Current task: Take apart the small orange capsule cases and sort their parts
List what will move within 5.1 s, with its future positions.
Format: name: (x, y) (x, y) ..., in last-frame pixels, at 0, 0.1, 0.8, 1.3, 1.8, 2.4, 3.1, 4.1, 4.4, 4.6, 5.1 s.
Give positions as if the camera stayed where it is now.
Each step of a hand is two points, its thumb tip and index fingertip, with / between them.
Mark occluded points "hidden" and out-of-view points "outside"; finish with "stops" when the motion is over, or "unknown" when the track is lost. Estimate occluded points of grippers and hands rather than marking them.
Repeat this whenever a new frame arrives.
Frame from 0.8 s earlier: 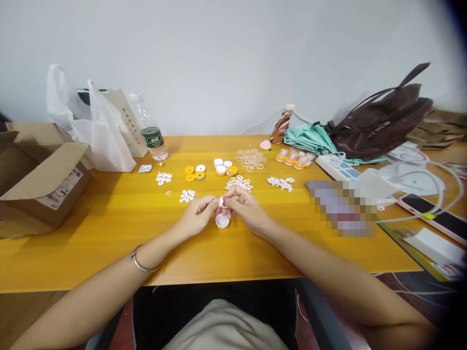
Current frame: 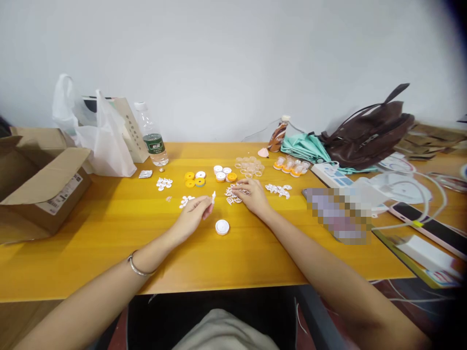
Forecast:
white round base cap: (223, 227) (223, 227) (223, 227) (223, 227) (221, 226) (224, 228) (224, 227) (228, 167) stops
white plastic insert: (214, 196) (214, 196) (241, 185) (286, 189) hidden hidden hidden hidden hidden hidden hidden
left hand: (213, 198)/(209, 214) (213, 200)/(209, 215) (215, 198)/(220, 217) (218, 202)/(220, 216) (226, 237)/(225, 224) (227, 240)/(222, 226) (222, 239)/(222, 228) stops
right hand: (233, 190)/(233, 189) (233, 189)/(232, 187) (243, 185)/(242, 181) (284, 188)/(285, 187) (230, 242)/(229, 219) (226, 240)/(226, 222) (221, 237)/(229, 227) (229, 169)/(226, 164) (227, 170)/(227, 167) (227, 170)/(228, 170) (228, 211)/(226, 202)

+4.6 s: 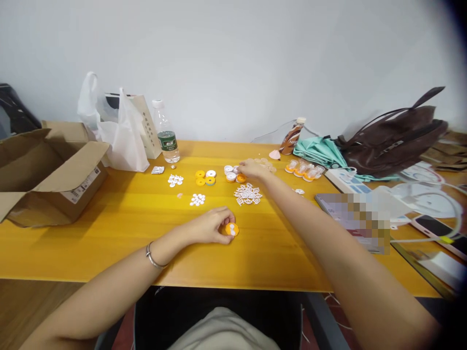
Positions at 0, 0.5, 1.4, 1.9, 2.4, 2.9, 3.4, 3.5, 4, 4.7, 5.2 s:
left hand: (230, 237)/(234, 227) (229, 237)/(233, 226) (233, 231)/(230, 232) (233, 229)/(228, 227) (228, 227)/(225, 229) (219, 213)/(219, 216) (200, 198)/(198, 201) (200, 198)/(197, 201) (236, 226)/(232, 225) (234, 225)/(229, 225) (236, 225)/(233, 225)
right hand: (238, 170)/(238, 170) (239, 211)/(237, 202) (235, 236)/(237, 227) (232, 233)/(237, 225) (233, 231)/(236, 225) (232, 232)/(236, 225) (232, 232)/(235, 225) (233, 232)/(235, 224) (231, 231)/(235, 224) (234, 231)/(236, 226) (235, 230)/(237, 225)

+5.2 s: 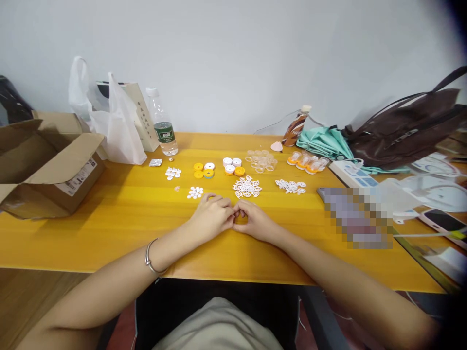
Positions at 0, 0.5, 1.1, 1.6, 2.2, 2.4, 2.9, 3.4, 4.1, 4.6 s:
yellow disc with center hole: hidden (229, 216) (231, 215) (232, 215) (231, 216) (230, 217) (229, 216) (231, 212) (224, 195) (199, 175)
left hand: (233, 218)/(231, 218) (198, 190)/(195, 194) (229, 215)/(226, 213) (228, 215)/(228, 216) (228, 215)/(226, 216) (228, 212)/(228, 213) (192, 182)/(191, 182) (176, 187)/(173, 190) (216, 199)/(220, 201) (197, 175)/(199, 177)
right hand: (233, 223)/(235, 219) (231, 223)/(230, 215) (231, 221)/(231, 215) (231, 221)/(233, 217) (231, 222)/(232, 216) (232, 222)/(230, 216) (232, 223)/(231, 214) (232, 219)/(233, 209) (234, 212)/(232, 197) (239, 203)/(236, 199)

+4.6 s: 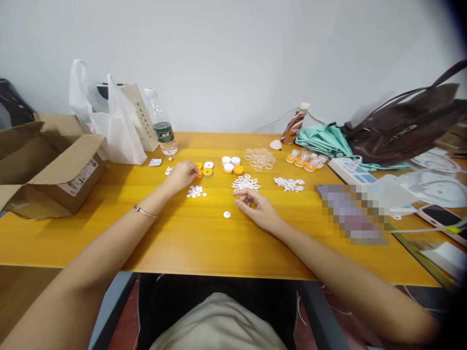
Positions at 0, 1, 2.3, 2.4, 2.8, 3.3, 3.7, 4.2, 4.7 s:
orange capsule case base: (310, 166) (311, 165) (233, 211) (228, 209) (228, 210) (228, 211) stops
clear capsule cover: hidden (316, 160) (236, 202) (233, 202) (232, 207) stops
left hand: (196, 173)/(197, 175) (227, 214)/(229, 216) (189, 181)/(187, 179) (215, 204)/(213, 197) (232, 221)/(226, 212) (233, 221)/(224, 210) (228, 224)/(223, 214) stops
right hand: (236, 201)/(234, 196) (309, 163)/(312, 157) (232, 209)/(232, 202) (228, 210)/(231, 202) (224, 217)/(231, 207) (222, 219)/(235, 206) (222, 215)/(236, 215) (227, 219)/(229, 203) (228, 218)/(228, 199)

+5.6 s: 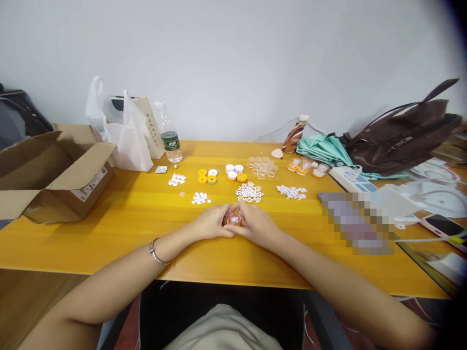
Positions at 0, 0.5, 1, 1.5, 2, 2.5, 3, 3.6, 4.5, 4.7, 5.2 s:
clear capsule cover: (235, 218) (235, 218) (235, 218) (272, 172) hidden hidden hidden hidden hidden hidden hidden
white plastic insert assembly: hidden hidden hidden (233, 221) (232, 219) (246, 204) (240, 202) (234, 208) (233, 213) stops
left hand: (233, 233)/(232, 220) (234, 233)/(232, 221) (233, 234)/(234, 220) (237, 236)/(231, 223) (237, 234)/(232, 223) (236, 235)/(235, 224) (236, 217)/(238, 205) (233, 214)/(235, 206) (230, 210)/(229, 221) (228, 210)/(225, 221) (228, 213)/(220, 222)
right hand: (229, 228)/(231, 215) (230, 225)/(231, 215) (233, 225)/(231, 218) (271, 176)/(274, 170) (260, 190)/(260, 182) (242, 207)/(243, 207) (242, 198)/(238, 209) (236, 210)/(239, 205) (233, 219)/(231, 212) (235, 220)/(232, 213) (235, 210)/(238, 212)

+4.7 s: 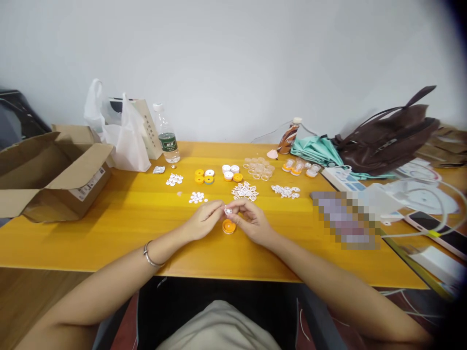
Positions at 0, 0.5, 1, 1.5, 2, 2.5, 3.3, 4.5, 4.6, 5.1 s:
white plastic insert assembly: (228, 210) (228, 210) (232, 209) (224, 205) (226, 205) (216, 194) (232, 208) stops
left hand: (224, 207)/(221, 218) (224, 210)/(216, 219) (227, 210)/(224, 221) (224, 211)/(216, 220) (225, 209)/(216, 218) (218, 199)/(212, 209) (225, 201)/(229, 213) (229, 210)/(227, 218) (230, 210)/(227, 218) (233, 209)/(229, 218)
right hand: (230, 216)/(227, 210) (230, 207)/(233, 209) (235, 203)/(237, 209) (229, 221)/(232, 208) (231, 213)/(231, 212) (251, 191)/(248, 193) (236, 213)/(228, 210) (233, 208)/(237, 212) (234, 208)/(238, 212) (233, 206)/(232, 207)

